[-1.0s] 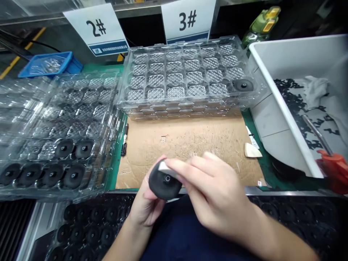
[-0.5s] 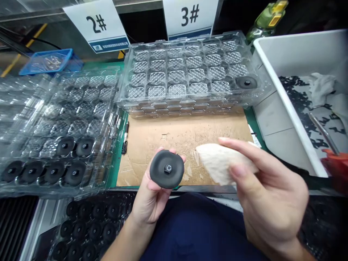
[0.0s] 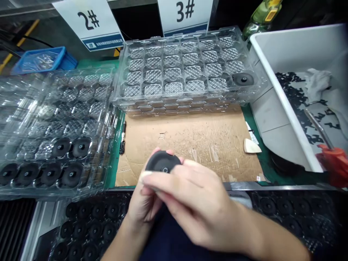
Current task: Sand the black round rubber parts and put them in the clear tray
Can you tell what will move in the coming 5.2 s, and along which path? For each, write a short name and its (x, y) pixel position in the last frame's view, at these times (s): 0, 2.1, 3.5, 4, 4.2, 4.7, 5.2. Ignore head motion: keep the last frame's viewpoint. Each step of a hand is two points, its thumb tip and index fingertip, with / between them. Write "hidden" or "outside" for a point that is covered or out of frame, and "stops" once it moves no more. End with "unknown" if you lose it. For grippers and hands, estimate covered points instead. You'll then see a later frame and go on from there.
black round rubber part: (163, 165) hidden (178, 174) (177, 156) (187, 130) (220, 80) (220, 80)
cream wedge-shaped sanding sponge: (147, 177) (148, 165) (184, 151) stops
right hand: (171, 190)/(152, 176) (176, 170)/(155, 162) (190, 180)/(186, 171) (181, 129)/(176, 130) (182, 122)/(180, 125) (182, 121)/(181, 123) (185, 122)/(184, 122)

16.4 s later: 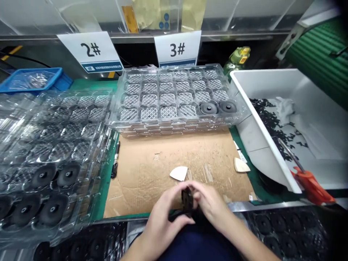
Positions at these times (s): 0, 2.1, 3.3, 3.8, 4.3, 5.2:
black round rubber part: (187, 201) (167, 207) (168, 206) (162, 213) (164, 204) (160, 191)
cream wedge-shaped sanding sponge: (179, 173) (164, 181) (177, 192) (187, 188) (179, 185) (167, 211)
left hand: (187, 217)/(180, 183) (159, 216)/(168, 183) (162, 210)/(165, 182) (148, 227)/(164, 188) (159, 207)/(165, 180) (160, 194)/(160, 174)
right hand: (193, 188)/(182, 181) (183, 189)/(164, 186) (190, 212)/(172, 206) (194, 184)/(186, 173) (194, 199)/(171, 195) (172, 213)/(157, 200)

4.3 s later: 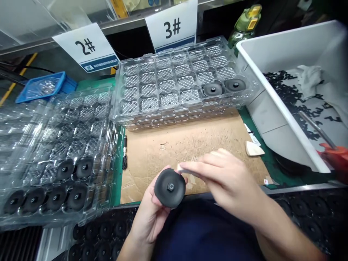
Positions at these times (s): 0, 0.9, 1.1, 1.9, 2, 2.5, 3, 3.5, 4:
black round rubber part: (170, 188) (166, 176) (168, 169) (158, 167) (156, 168) (160, 172) (160, 175) (164, 167) (170, 185)
cream wedge-shaped sanding sponge: (182, 168) (170, 193) (156, 170) (187, 156) (192, 159) (169, 178) (167, 188) (189, 176) (164, 166)
left hand: (163, 190)/(169, 166) (164, 178)/(164, 160) (165, 184)/(168, 163) (151, 173)/(152, 157) (149, 173)/(150, 156) (162, 176)/(153, 157) (161, 178)/(152, 159) (152, 172)/(162, 154) (169, 185)/(168, 162)
right hand: (198, 181)/(173, 178) (175, 194)/(159, 183) (178, 190)/(161, 175) (193, 165)/(182, 157) (196, 163)/(187, 154) (190, 189)/(172, 176) (186, 187)/(169, 178) (195, 173)/(187, 167) (173, 181)/(159, 168)

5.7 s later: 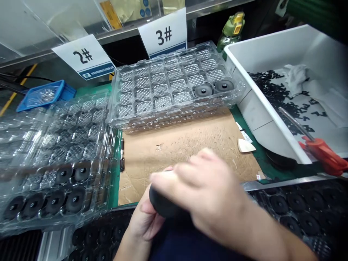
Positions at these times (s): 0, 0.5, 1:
black round rubber part: (166, 201) (163, 184) (160, 179)
cream wedge-shaped sanding sponge: (162, 176) (179, 167) (158, 192)
left hand: (157, 189)/(168, 172) (146, 195)/(165, 165) (162, 182)/(161, 164)
right hand: (174, 189)/(150, 187) (188, 167)/(180, 161) (165, 199)/(149, 188)

